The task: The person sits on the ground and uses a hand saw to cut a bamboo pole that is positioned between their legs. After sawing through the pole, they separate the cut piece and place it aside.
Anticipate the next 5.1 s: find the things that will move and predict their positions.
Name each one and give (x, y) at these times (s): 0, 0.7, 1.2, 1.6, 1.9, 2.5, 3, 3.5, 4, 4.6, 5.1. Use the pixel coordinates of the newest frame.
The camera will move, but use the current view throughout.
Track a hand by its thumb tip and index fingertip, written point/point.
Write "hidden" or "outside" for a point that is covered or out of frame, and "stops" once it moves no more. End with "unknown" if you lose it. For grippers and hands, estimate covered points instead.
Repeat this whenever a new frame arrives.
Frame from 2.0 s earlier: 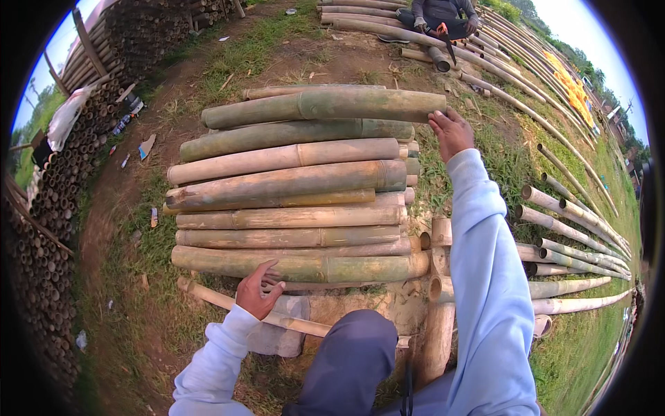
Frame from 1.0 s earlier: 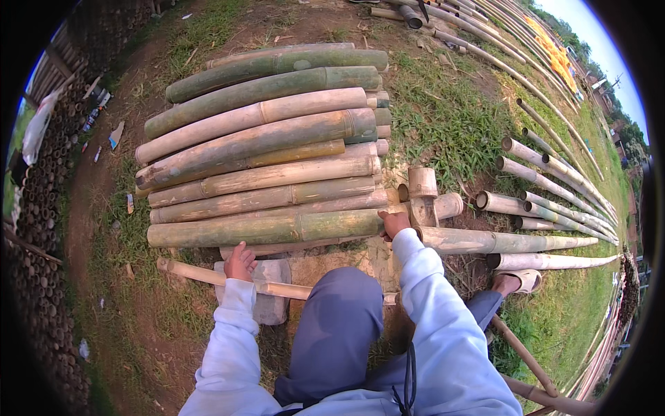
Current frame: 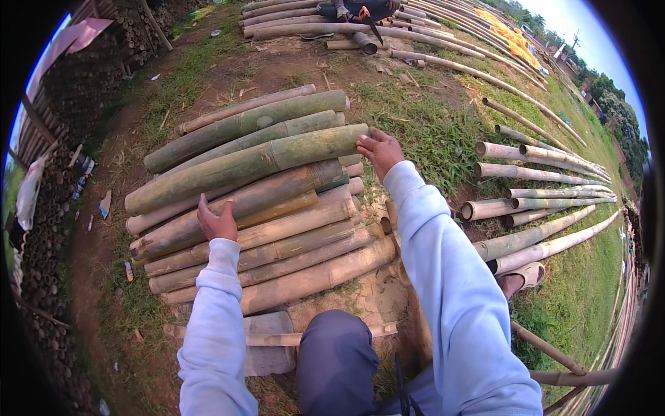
short green-tan bamboo section: (249, 164) (250, 171) (247, 170) (242, 127) stops
left hand: (228, 201)/(200, 193) (220, 199)/(196, 203) (193, 178)/(197, 190) (222, 166)/(213, 156) (252, 198)/(249, 185) (351, 327)/(344, 312) (412, 347)/(409, 325) (416, 277)/(417, 260) (413, 281)/(408, 261) (412, 281)/(406, 261) (403, 275)/(398, 257)
right hand: (360, 133)/(365, 129) (356, 152)/(370, 132) (367, 149)/(364, 151) (341, 104)/(353, 103) (340, 135)/(343, 133) (372, 340)/(368, 328) (401, 401)/(401, 384) (451, 337)/(464, 321) (448, 329)/(455, 321) stops

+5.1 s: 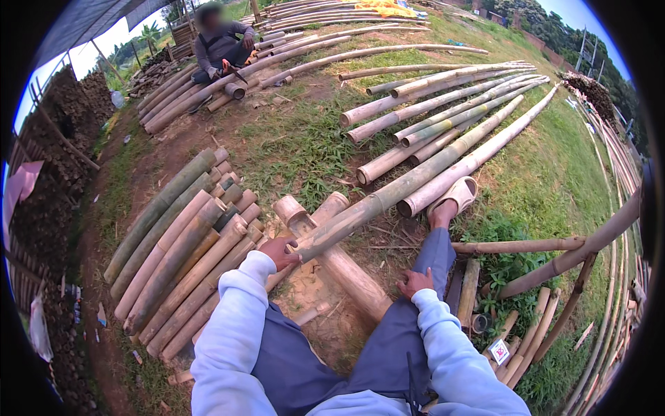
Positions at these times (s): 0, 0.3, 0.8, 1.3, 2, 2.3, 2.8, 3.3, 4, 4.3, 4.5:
left hand: (300, 258)/(294, 246) (295, 252)/(288, 242) (286, 245)/(279, 237) (268, 250)/(262, 239) (270, 247)/(265, 237) (255, 242)/(261, 235) (262, 250)/(265, 247) (278, 248)/(276, 244) (283, 249)/(280, 244) (280, 246)/(279, 231) (281, 229)/(271, 201)

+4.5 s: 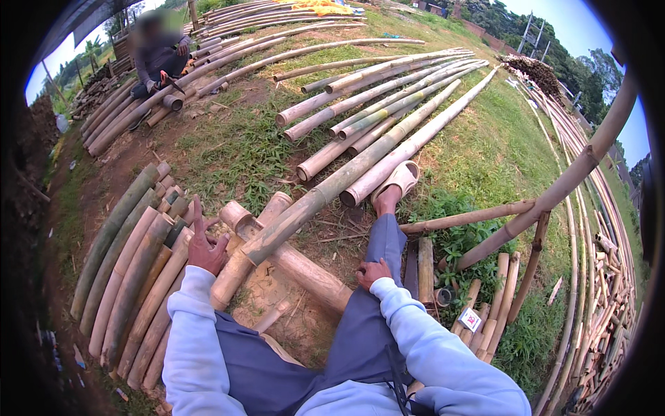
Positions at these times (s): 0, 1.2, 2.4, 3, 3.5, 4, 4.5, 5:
long green bamboo pole: (359, 167) (359, 167) (359, 167) (359, 167) (353, 161) (280, 218) (263, 243) (274, 256)
left hand: (227, 236)/(214, 210) (239, 269)/(232, 252) (299, 234)/(279, 209) (297, 236)/(281, 217) (273, 241)/(256, 222) (172, 345)/(156, 318) (161, 372)/(145, 349) (167, 363)/(149, 350)
right hand: (357, 274)/(360, 271) (355, 276)/(356, 273) (361, 322)/(362, 315) (361, 322)/(361, 315) (361, 323)/(362, 314) (363, 323)/(361, 313) (339, 309)/(333, 278) (258, 312)/(246, 297)

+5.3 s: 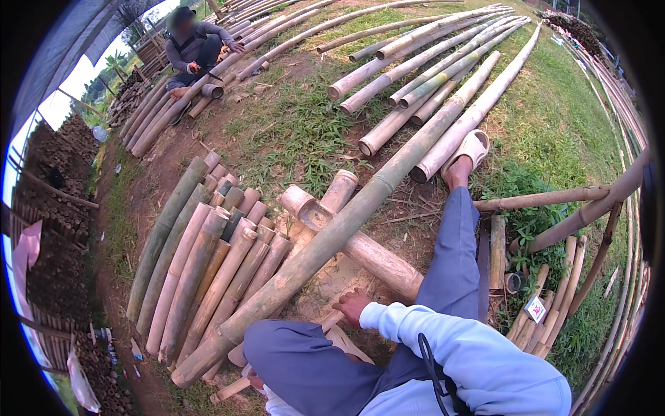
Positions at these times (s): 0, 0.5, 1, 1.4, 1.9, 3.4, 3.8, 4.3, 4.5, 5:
thin tan bamboo measuring stick: (327, 322) (324, 327) (263, 347) (245, 352) (235, 323) (236, 322) (280, 270) (281, 266) (285, 262) (278, 265)
hand saw with dark grip: (483, 291) (483, 291) (483, 291) (483, 291) (483, 291) (483, 291) (483, 291) (483, 291) (490, 310) (494, 312)
left hand: (260, 361)/(251, 360) (241, 358)/(243, 359) (229, 361)/(229, 358) (210, 372)/(211, 369) (200, 345)/(205, 347) (292, 300)/(270, 274) (291, 296)/(271, 269) (291, 295)/(270, 268) (289, 291)/(269, 264) (285, 291)/(266, 268)
right hand: (345, 322)/(334, 307) (338, 318)/(336, 316) (343, 309)/(331, 298) (315, 306)/(294, 297) (310, 272)/(292, 258) (424, 285)/(426, 265) (463, 301)/(481, 277) (463, 327)/(472, 311) (459, 344)/(469, 330) (457, 351)/(468, 337)

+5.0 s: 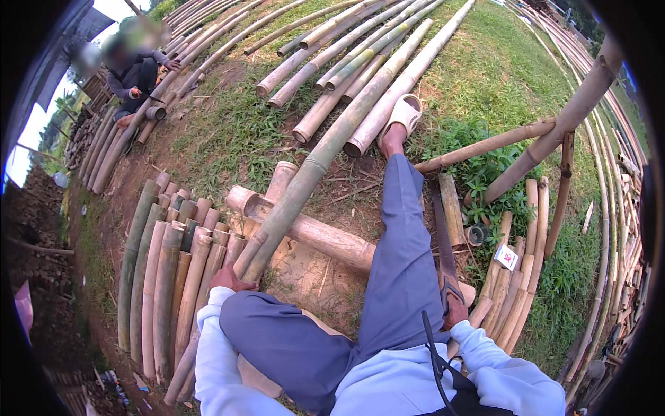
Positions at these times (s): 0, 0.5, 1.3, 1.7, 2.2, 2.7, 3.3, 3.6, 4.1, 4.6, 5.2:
thin tan bamboo measuring stick: (242, 263) (245, 265) (212, 325) (210, 328) (209, 332) (208, 332) (208, 330) stops
hand saw with dark grip: (448, 265) (337, 257) (257, 245) (251, 253) (254, 259) (243, 255) (254, 260) (251, 232) (256, 250) (253, 234) (253, 235)
right hand: (437, 313)/(444, 297) (454, 316)/(460, 310) (330, 284)/(331, 277) (358, 299)/(353, 290) (378, 311)/(365, 294) (364, 305)/(358, 293) (371, 308)/(369, 300) (315, 266)/(321, 263) (350, 288)/(353, 284) (304, 261)/(310, 257) (305, 262)/(309, 258)

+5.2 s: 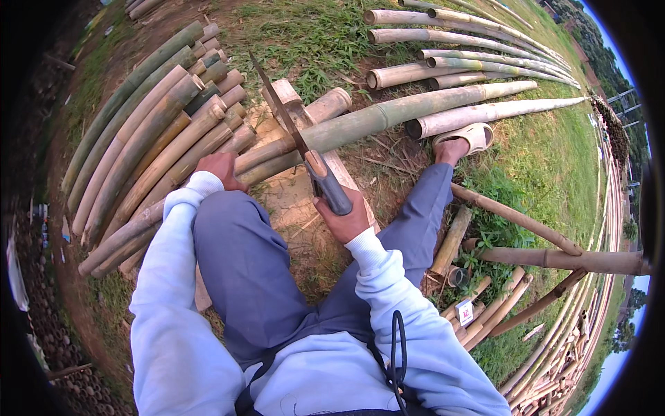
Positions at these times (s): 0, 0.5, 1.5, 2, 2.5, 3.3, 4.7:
long green bamboo pole: (326, 135) (326, 135) (326, 135) (326, 135) (326, 135) (326, 135) (300, 149)
thin tan bamboo measuring stick: (161, 209) (162, 210) (165, 209) (163, 210) (151, 217) (165, 271) (159, 276)
hand saw with dark grip: (300, 142) (301, 143) (298, 142) (296, 138) (296, 136) (298, 141) (279, 152)
left hand: (244, 190)/(232, 162) (244, 190)/(232, 161) (244, 191)/(232, 164) (252, 172)/(235, 154) (229, 191)/(217, 180) (216, 240)/(216, 231) (220, 206)/(207, 182)
right hand: (317, 202)/(322, 200) (315, 200)/(324, 204) (312, 201)/(322, 203) (311, 201)/(317, 193) (310, 203)/(316, 198) (317, 203)/(323, 201) (301, 220)/(307, 218)

